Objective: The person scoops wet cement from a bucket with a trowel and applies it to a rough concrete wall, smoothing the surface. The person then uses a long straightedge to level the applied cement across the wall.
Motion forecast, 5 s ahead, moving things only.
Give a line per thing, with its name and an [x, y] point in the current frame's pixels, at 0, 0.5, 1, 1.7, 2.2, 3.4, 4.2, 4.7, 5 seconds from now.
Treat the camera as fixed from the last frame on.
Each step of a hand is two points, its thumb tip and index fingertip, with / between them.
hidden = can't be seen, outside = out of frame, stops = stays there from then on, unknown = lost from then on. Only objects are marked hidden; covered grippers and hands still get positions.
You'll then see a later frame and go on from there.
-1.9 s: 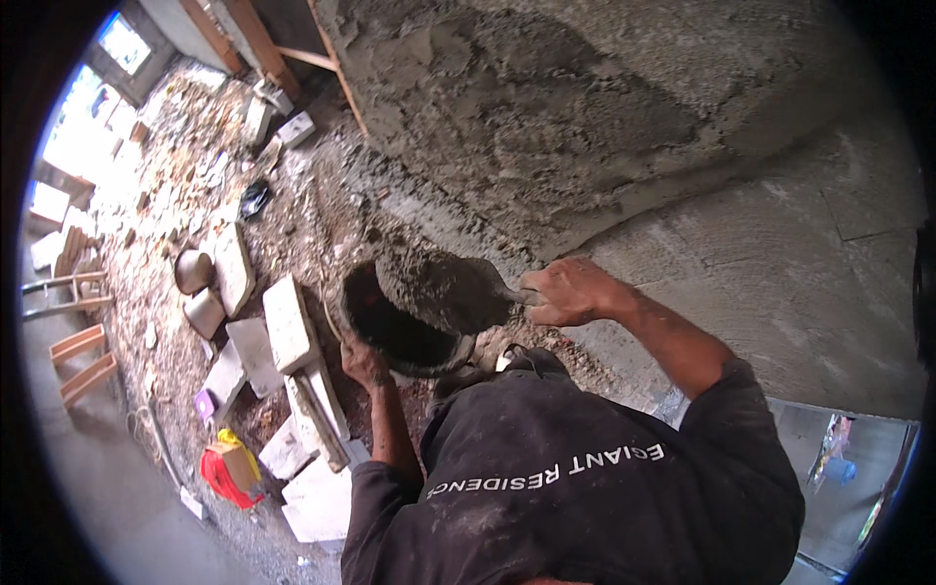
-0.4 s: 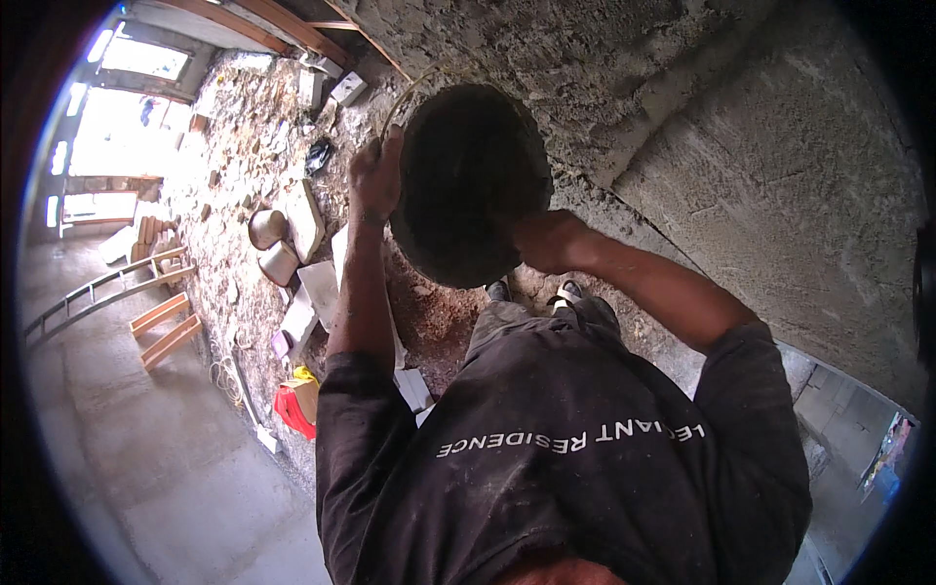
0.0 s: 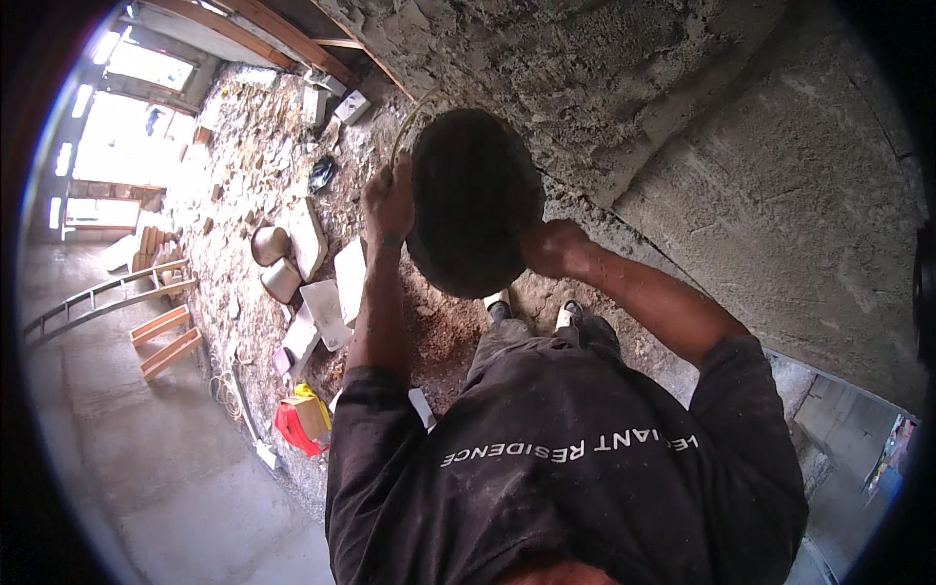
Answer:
cement bucket: [471, 202] [489, 199] [529, 187] [481, 196] [412, 240] [357, 173] [368, 157] [369, 155] [375, 148]
wooden-handled trowel: [500, 228] [509, 172] [496, 198] [478, 236] [435, 145] [403, 166] [421, 197] [410, 201] [404, 203]
left hand: [407, 151]/[403, 177] [430, 150]/[421, 182] [504, 144]/[487, 167] [398, 198]/[418, 216] [371, 246]/[390, 255] [305, 150]/[316, 166] [329, 128]/[330, 148] [330, 123]/[333, 143] [360, 109]/[361, 124]
right hand: [535, 246]/[528, 235] [529, 218]/[528, 216] [581, 196]/[583, 196] [508, 271]/[504, 248] [491, 165]/[497, 140] [411, 186]/[424, 180] [432, 210]/[440, 203] [430, 151]/[437, 144] [444, 169]/[442, 162]

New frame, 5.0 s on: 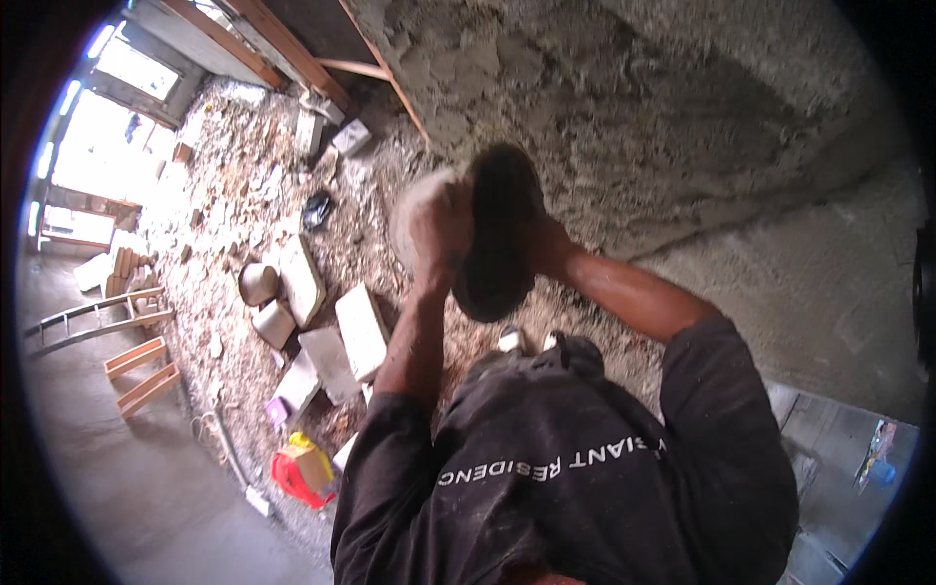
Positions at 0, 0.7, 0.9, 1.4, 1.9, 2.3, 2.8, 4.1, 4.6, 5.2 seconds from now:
cement bucket: [483, 231] [405, 297] [401, 341] [435, 313] [489, 258] [538, 269] [552, 294] [607, 327] [607, 327] hidden
wooden-handled trowel: [498, 289] [488, 301] [530, 218] [679, 235] [573, 207] [562, 190] [609, 282] [584, 374] hidden hidden
left hand: [470, 181]/[458, 195] [351, 312]/[369, 320] [353, 345]/[365, 354] [385, 313]/[391, 330] [488, 241]/[466, 231] [527, 236]/[528, 259] [347, 297]/[342, 304] [392, 213]/[383, 216] [326, 272]/[326, 281] [297, 323]/[304, 333]
right hand: [524, 246]/[518, 236] [562, 328]/[558, 304] [620, 254]/[611, 250] [712, 279]/[717, 265] [590, 264]/[583, 261] [551, 224]/[550, 220] [591, 296]/[594, 302] [566, 380]/[564, 384] [566, 302]/[571, 310] [380, 155]/[388, 158]

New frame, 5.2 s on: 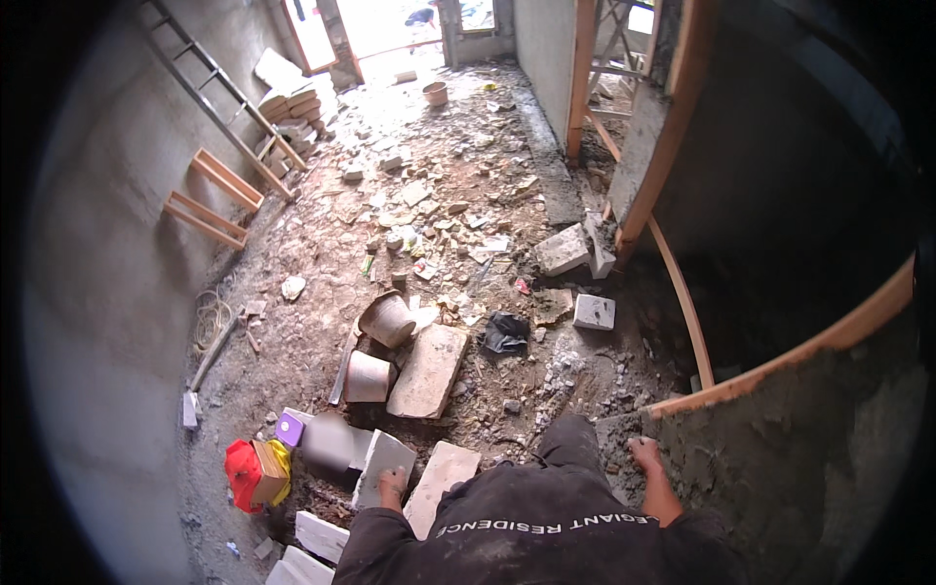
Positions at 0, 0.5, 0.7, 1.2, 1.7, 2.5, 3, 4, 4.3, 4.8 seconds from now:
left hand: [403, 468]/[398, 474] [443, 386]/[445, 397] [432, 377]/[435, 389] [443, 298]/[440, 301] [399, 177]/[398, 187] [408, 143]/[406, 152] [406, 91]/[404, 97] [433, 73]/[430, 78] [420, 50]/[420, 54] [425, 57]/[425, 60]
right hand: [631, 443]/[631, 448] [652, 359]/[657, 367] [624, 274]/[626, 278] [601, 217]/[601, 219] [529, 176]/[533, 181] [483, 94]/[487, 99] [479, 86]/[486, 98] [488, 42]/[489, 46] [481, 36]/[482, 39] outside/[467, 1]

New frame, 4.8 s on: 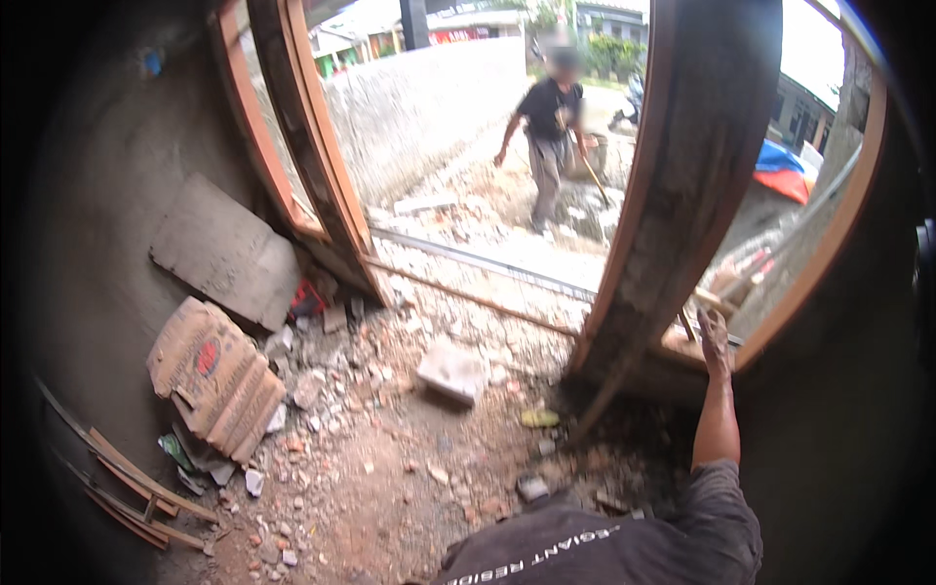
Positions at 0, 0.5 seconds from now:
long straightedge: [676, 256] [679, 194]
left hand: [407, 557]/[404, 563] [395, 495]/[389, 499]
right hand: [705, 311]/[712, 304] [688, 242]/[700, 230]

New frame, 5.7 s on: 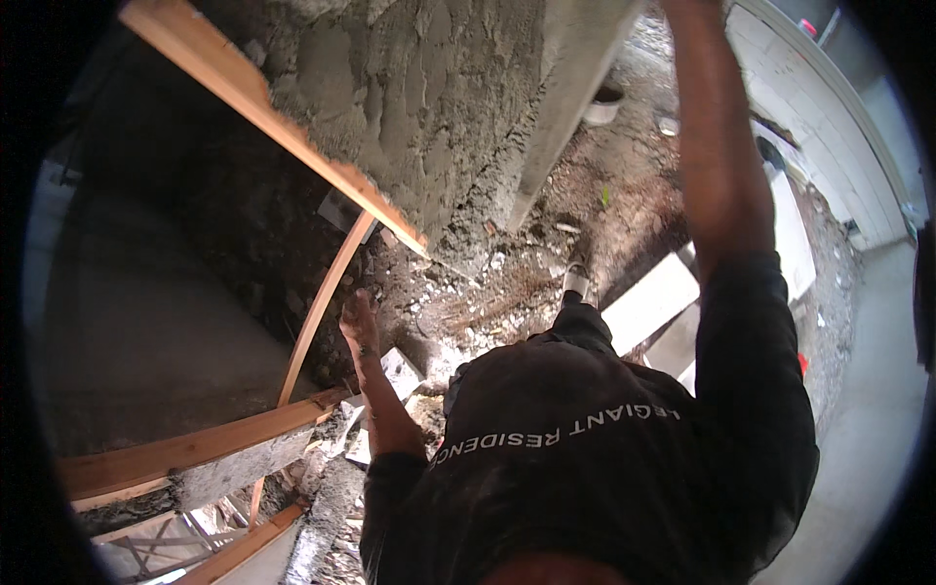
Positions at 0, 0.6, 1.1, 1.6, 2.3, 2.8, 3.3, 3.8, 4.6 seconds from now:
wooden-handled trowel: hidden [579, 94] [579, 94] [579, 94] [579, 94] [570, 102] [595, 80] [531, 140] [511, 169]
long straightedge: [573, 95] outside outside [442, 29] [506, 98] [506, 146] [470, 95] [459, 150] [477, 175]
left hand: [357, 290]/[361, 288] [433, 6]/[397, 15] outside [446, 9]/[407, 26] [430, 4]/[398, 18] [430, 23]/[403, 32] [431, 4]/[397, 13] [405, 103]/[377, 107] [440, 167]/[428, 135]

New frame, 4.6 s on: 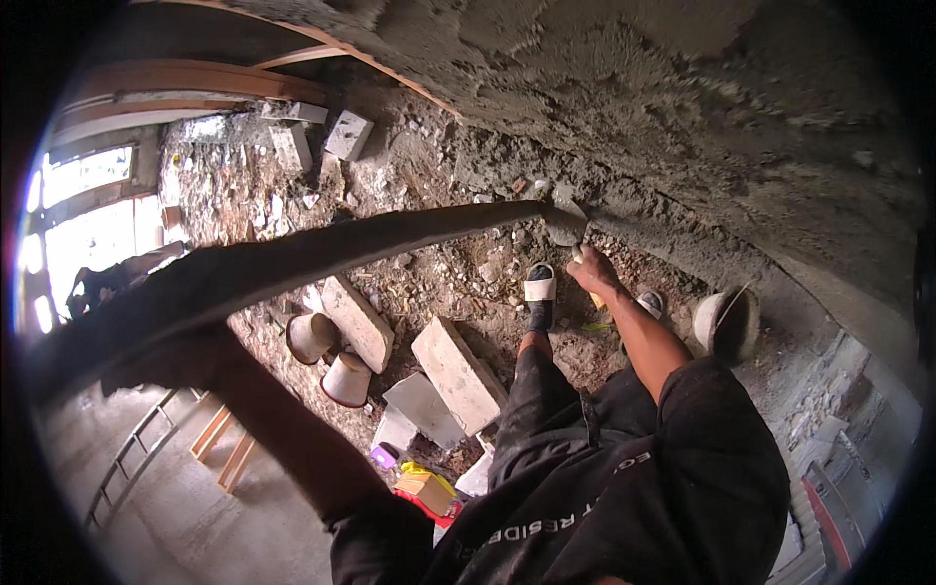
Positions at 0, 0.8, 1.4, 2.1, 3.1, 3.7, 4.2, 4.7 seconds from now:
wooden-handled trowel: [566, 228] hidden hidden [674, 405] [804, 336] [600, 248] [281, 249] hidden
long straightedge: [285, 263] [125, 108] [209, 127] [329, 230] [260, 328] [181, 412] [118, 233] [157, 191]
left hand: [157, 287]/[114, 307] [117, 172]/[187, 124] [191, 142]/[192, 132] [87, 201]/[104, 234] [133, 308]/[124, 356] [200, 452]/[163, 406] [120, 287]/[111, 224] [109, 235]/[111, 172]
right hand: [570, 265]/[577, 254] [158, 497]/[275, 374] unknown

